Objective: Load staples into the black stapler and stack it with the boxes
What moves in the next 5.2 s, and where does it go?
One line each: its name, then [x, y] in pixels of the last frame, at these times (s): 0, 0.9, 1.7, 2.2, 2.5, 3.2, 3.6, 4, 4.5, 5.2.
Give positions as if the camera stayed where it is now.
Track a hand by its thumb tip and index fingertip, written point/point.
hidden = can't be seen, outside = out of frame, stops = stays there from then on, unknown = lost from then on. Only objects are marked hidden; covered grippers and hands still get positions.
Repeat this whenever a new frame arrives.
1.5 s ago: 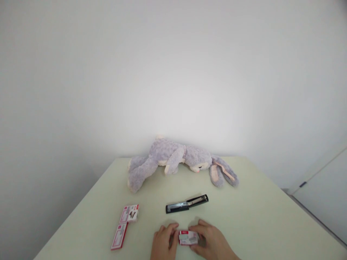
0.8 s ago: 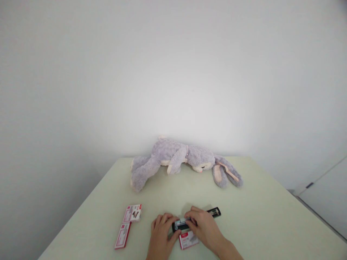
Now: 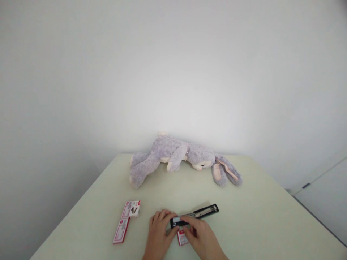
black stapler: [194, 215] [182, 216] [187, 223] stops
red and white staple box with sliding tray: [183, 238] [183, 238] [179, 231] [179, 231] [179, 231] hidden hidden hidden hidden hidden
red and white staple box: [121, 230] [121, 230] [121, 230] [128, 237] [155, 239] [179, 231] [179, 231] [179, 231] hidden hidden
red and white staple box: [126, 209] [126, 209] [126, 209] [126, 209] [126, 209] [126, 209] [125, 225] [170, 233] [180, 231] [181, 231]
left hand: [179, 228]/[179, 217] [172, 226]/[176, 217] [175, 245]/[179, 214] [130, 240]/[126, 222] [155, 253]/[155, 227] [146, 211]/[149, 200] [124, 234]/[127, 215] [163, 253]/[174, 220] [189, 253]/[187, 223] [148, 209]/[147, 203]
right hand: [188, 227]/[184, 223] [188, 224]/[184, 218] [187, 221]/[185, 219] [188, 223]/[186, 218] [188, 223]/[186, 220] [189, 224]/[187, 222] [188, 224]/[186, 221] [188, 223]/[186, 221] [189, 224]/[187, 228] [195, 225]/[194, 217]

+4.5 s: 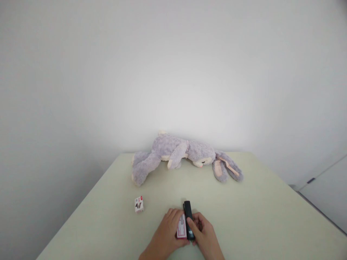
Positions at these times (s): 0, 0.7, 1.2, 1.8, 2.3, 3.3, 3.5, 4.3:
black stapler: [189, 220] [189, 220] [191, 220] [190, 221] [190, 222] [245, 208] stops
red and white staple box: [181, 226] [182, 226] [182, 226] [182, 226] [183, 229] [239, 214] stops
small white box with black picture: [139, 204] [142, 202] [175, 208] [176, 206] [181, 209] [230, 197] stops
left hand: [190, 247]/[188, 218] [150, 205]/[149, 200] [173, 204]/[174, 208] [175, 201]/[176, 206] [179, 219]/[182, 214] [194, 213]/[194, 203] [175, 228]/[176, 213] [176, 233]/[176, 213]
right hand: [189, 219]/[188, 223] [196, 219]/[195, 212] [188, 241]/[194, 215] [188, 239]/[195, 216] [191, 243]/[191, 216] [267, 243]/[269, 243] unknown

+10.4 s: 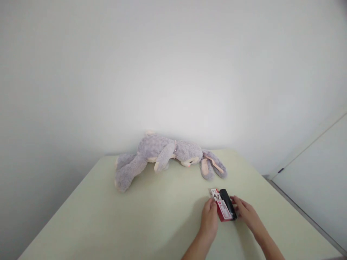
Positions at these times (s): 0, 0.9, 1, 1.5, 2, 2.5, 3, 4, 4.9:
black stapler: [228, 204] [178, 220] [186, 221] [189, 223] [190, 225] [182, 222] [170, 219] [181, 216] [181, 216]
red and white staple box with sliding tray: hidden hidden [152, 235] [152, 235] [151, 239] [163, 245] [165, 247] [170, 238] [161, 243]
red and white staple box: [224, 210] [155, 232] [149, 232] [134, 217] [121, 234] stops
small white box with black picture: [216, 194] [156, 213] [159, 199] stops
left hand: [217, 200]/[218, 198] [159, 228]/[153, 215] [153, 228]/[148, 215] [136, 218]/[136, 207] [145, 235]/[149, 222] [166, 249]/[165, 231] [163, 254]/[164, 227] [163, 250]/[163, 230] [166, 251]/[164, 237]
right hand: [235, 196]/[230, 197] [177, 221]/[177, 217] [185, 221]/[185, 217] [188, 223]/[189, 219] [188, 229]/[191, 218] [188, 228]/[183, 216] [180, 211]/[180, 209] [182, 226]/[180, 221] [169, 243]/[164, 242]

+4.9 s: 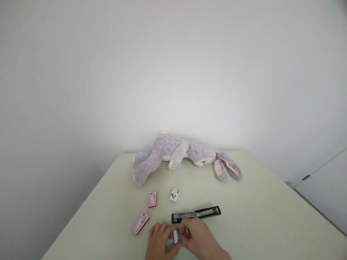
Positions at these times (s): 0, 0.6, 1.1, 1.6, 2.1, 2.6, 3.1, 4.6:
black stapler: [196, 214] [196, 214] [184, 213] [186, 211] [189, 212] [184, 192] [173, 216] [143, 213]
red and white staple box with sliding tray: [177, 236] [185, 233] [185, 233] [170, 227] [155, 220] [168, 214] [166, 224] [133, 220]
red and white staple box: [153, 199] [153, 199] [153, 199] [153, 199] [153, 198] [162, 197] [160, 203] [130, 202]
small white box with black picture: [174, 194] [174, 194] [174, 194] [174, 194] [174, 194] [174, 194] [167, 207] [136, 202]
left hand: [181, 245]/[179, 231] [183, 238]/[181, 224] [188, 242]/[182, 220] unknown
right hand: [184, 237]/[180, 235] [198, 232]/[200, 237] [190, 216]/[191, 212] [189, 217]/[188, 212] [192, 218]/[191, 212] [185, 196]/[186, 195] [175, 220]/[174, 222] [198, 232]/[196, 213]

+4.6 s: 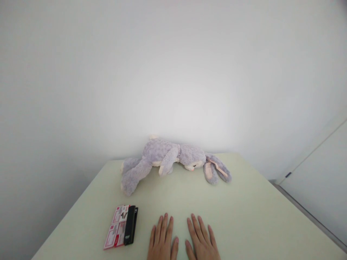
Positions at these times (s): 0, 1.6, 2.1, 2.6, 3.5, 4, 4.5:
black stapler: [131, 225] [131, 225] [131, 225] [131, 225] [131, 225] [131, 225] [166, 213]
left hand: [173, 237]/[174, 218] [173, 238]/[174, 220] [173, 238]/[174, 219] [173, 239]/[175, 222] [171, 239]/[174, 221] outside/[177, 241] [167, 243]/[169, 227]
right hand: [190, 240]/[187, 219] [187, 237]/[186, 218] [192, 237]/[189, 218] [192, 237]/[189, 219] [192, 237]/[189, 218] [127, 226]/[139, 202] [172, 217]/[161, 207]

